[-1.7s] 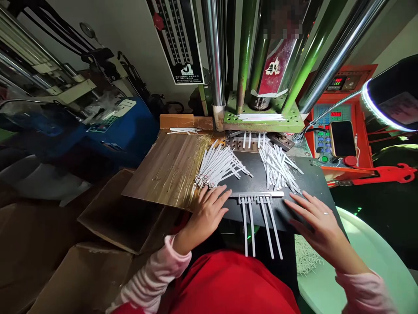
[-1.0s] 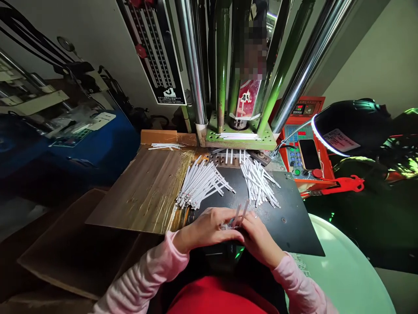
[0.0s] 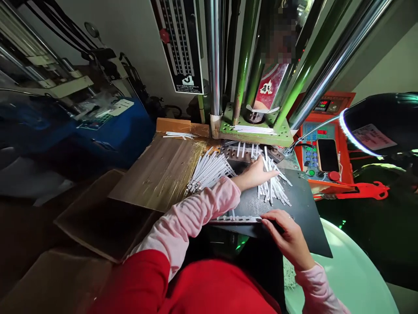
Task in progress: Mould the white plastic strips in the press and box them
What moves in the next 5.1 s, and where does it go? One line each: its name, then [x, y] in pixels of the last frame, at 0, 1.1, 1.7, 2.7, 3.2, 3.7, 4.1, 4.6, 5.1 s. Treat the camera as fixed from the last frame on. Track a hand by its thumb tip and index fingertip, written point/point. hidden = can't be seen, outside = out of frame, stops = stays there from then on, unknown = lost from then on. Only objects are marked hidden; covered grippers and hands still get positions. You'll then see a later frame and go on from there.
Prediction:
white plastic strip: hidden [234, 178] [236, 179] [289, 186] [255, 201] [252, 198] [251, 205] [246, 200] [246, 200]
white plastic strip: hidden hidden hidden [226, 165] [230, 176] [228, 190] [233, 202] [227, 199] [227, 199]
white plastic strip: hidden hidden hidden hidden [230, 186] [230, 186] [230, 186] [240, 197] [249, 206]
left hand: [276, 172]/[268, 164] [214, 181]/[208, 168] [235, 183]/[227, 180] [242, 180]/[231, 177] [226, 193]/[224, 195] [227, 215]/[226, 217] [228, 220]/[227, 224] [210, 195]/[210, 194] [216, 210]/[217, 213]
right hand: [264, 221]/[260, 220] [274, 216]/[272, 209] [239, 186]/[243, 184] [267, 215]/[268, 215] [243, 221]/[243, 224] [241, 220]/[241, 224] [243, 209]/[239, 208] [236, 186]/[235, 188] [270, 217]/[270, 214]

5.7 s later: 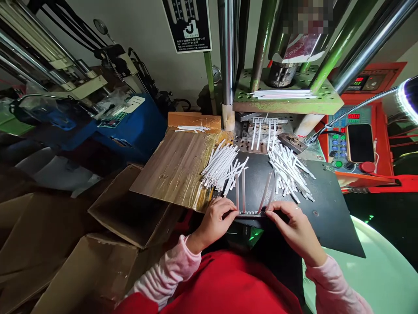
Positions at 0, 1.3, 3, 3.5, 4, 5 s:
slotted metal jig bar: [251, 215] [249, 203] [261, 125] [262, 125] [264, 124] [265, 117]
slotted metal jig bar: [265, 120] [268, 117] [262, 206] stops
set of four moulded white strips: [264, 135] [259, 131] hidden hidden hidden [265, 242]
white plastic strip: [237, 190] [219, 190] hidden hidden hidden hidden
left hand: [237, 210]/[238, 216] [227, 207]/[230, 203] unknown
right hand: [268, 211]/[268, 214] [291, 109]/[287, 113] [274, 119]/[270, 119] [270, 128]/[264, 127] [278, 126]/[272, 127] [321, 237]/[313, 210]

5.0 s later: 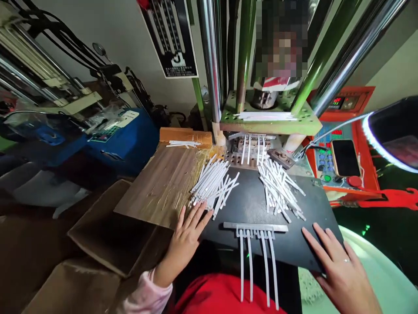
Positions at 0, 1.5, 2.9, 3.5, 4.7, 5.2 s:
slotted metal jig bar: [255, 227] [249, 235] [254, 232] stops
large bundle of moulded white strips: [279, 187] [279, 187] [261, 185] [247, 185] hidden [103, 299]
set of four moulded white strips: [259, 269] [253, 221] hidden hidden hidden hidden
left hand: [196, 232]/[212, 210] [244, 247]/[251, 231] [278, 183]/[273, 188] [246, 164]/[244, 173] unknown
right hand: [317, 262]/[306, 233] [262, 240]/[254, 234] [268, 182]/[265, 188] [292, 186]/[279, 176] unknown

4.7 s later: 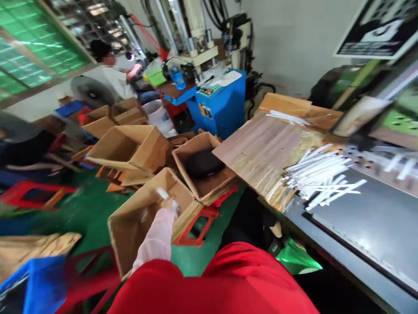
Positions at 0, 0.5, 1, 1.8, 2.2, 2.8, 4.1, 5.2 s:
white plastic strip: hidden hidden hidden [382, 193] [401, 211] [384, 211] [371, 210] [375, 214]
white plastic strip: hidden hidden hidden hidden outside outside [408, 238] [396, 240]
white plastic strip: hidden hidden hidden hidden hidden hidden [369, 198] [358, 211]

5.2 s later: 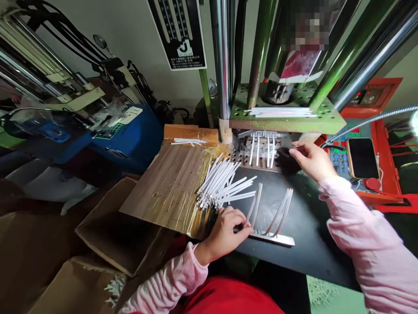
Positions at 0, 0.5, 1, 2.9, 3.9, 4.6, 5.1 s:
slotted metal jig bar: [263, 133] [275, 149] [293, 173] [277, 218] stops
slotted metal jig bar: [266, 236] [263, 233] [241, 207] [262, 138] [267, 134] [267, 138] hidden
white plastic runner: hidden hidden [288, 177] [277, 223] stops
set of four moulded white strips: [263, 151] [273, 176] [288, 209] [285, 247] stops
white plastic strip: [257, 206] [251, 210] [222, 195] [256, 149] [257, 150] [259, 161] [259, 161]
white plastic strip: [278, 212] [276, 214] [267, 188] [269, 149] [267, 150] [270, 163] [270, 163]
white plastic strip: [251, 208] [244, 207] [217, 193] [254, 148] [251, 151] [253, 161] [253, 161]
white plastic strip: [284, 213] [283, 215] [275, 192] [272, 149] [273, 150] [275, 162] [275, 162]
left hand: [250, 229]/[247, 233] [245, 240]/[244, 229] [223, 208]/[223, 205] [249, 149]/[257, 143] [239, 153]/[259, 139] [198, 231]/[215, 207] [199, 231]/[215, 207]

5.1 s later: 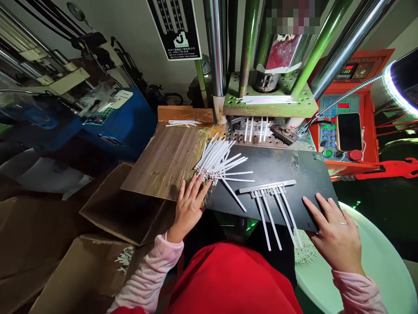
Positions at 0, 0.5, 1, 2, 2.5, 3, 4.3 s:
slotted metal jig bar: [267, 186] [267, 186] [265, 196] [260, 193] [265, 199] [265, 199] [260, 211]
pile of unmoulded white strips: [217, 159] [217, 159] [217, 159] [217, 159] [217, 159] [213, 161] [255, 151]
set of four moulded white strips: [277, 221] [277, 221] [269, 171] [181, 152] [172, 160] stops
left hand: [196, 203]/[210, 180] [233, 203]/[240, 188] [258, 208]/[260, 193] [190, 139]/[189, 153] [219, 186]/[225, 182] [221, 196]/[222, 198] [263, 168]/[249, 152]
right hand: [311, 221]/[306, 198] [307, 207]/[298, 191] [280, 197]/[274, 193] [271, 196]/[266, 188] unknown

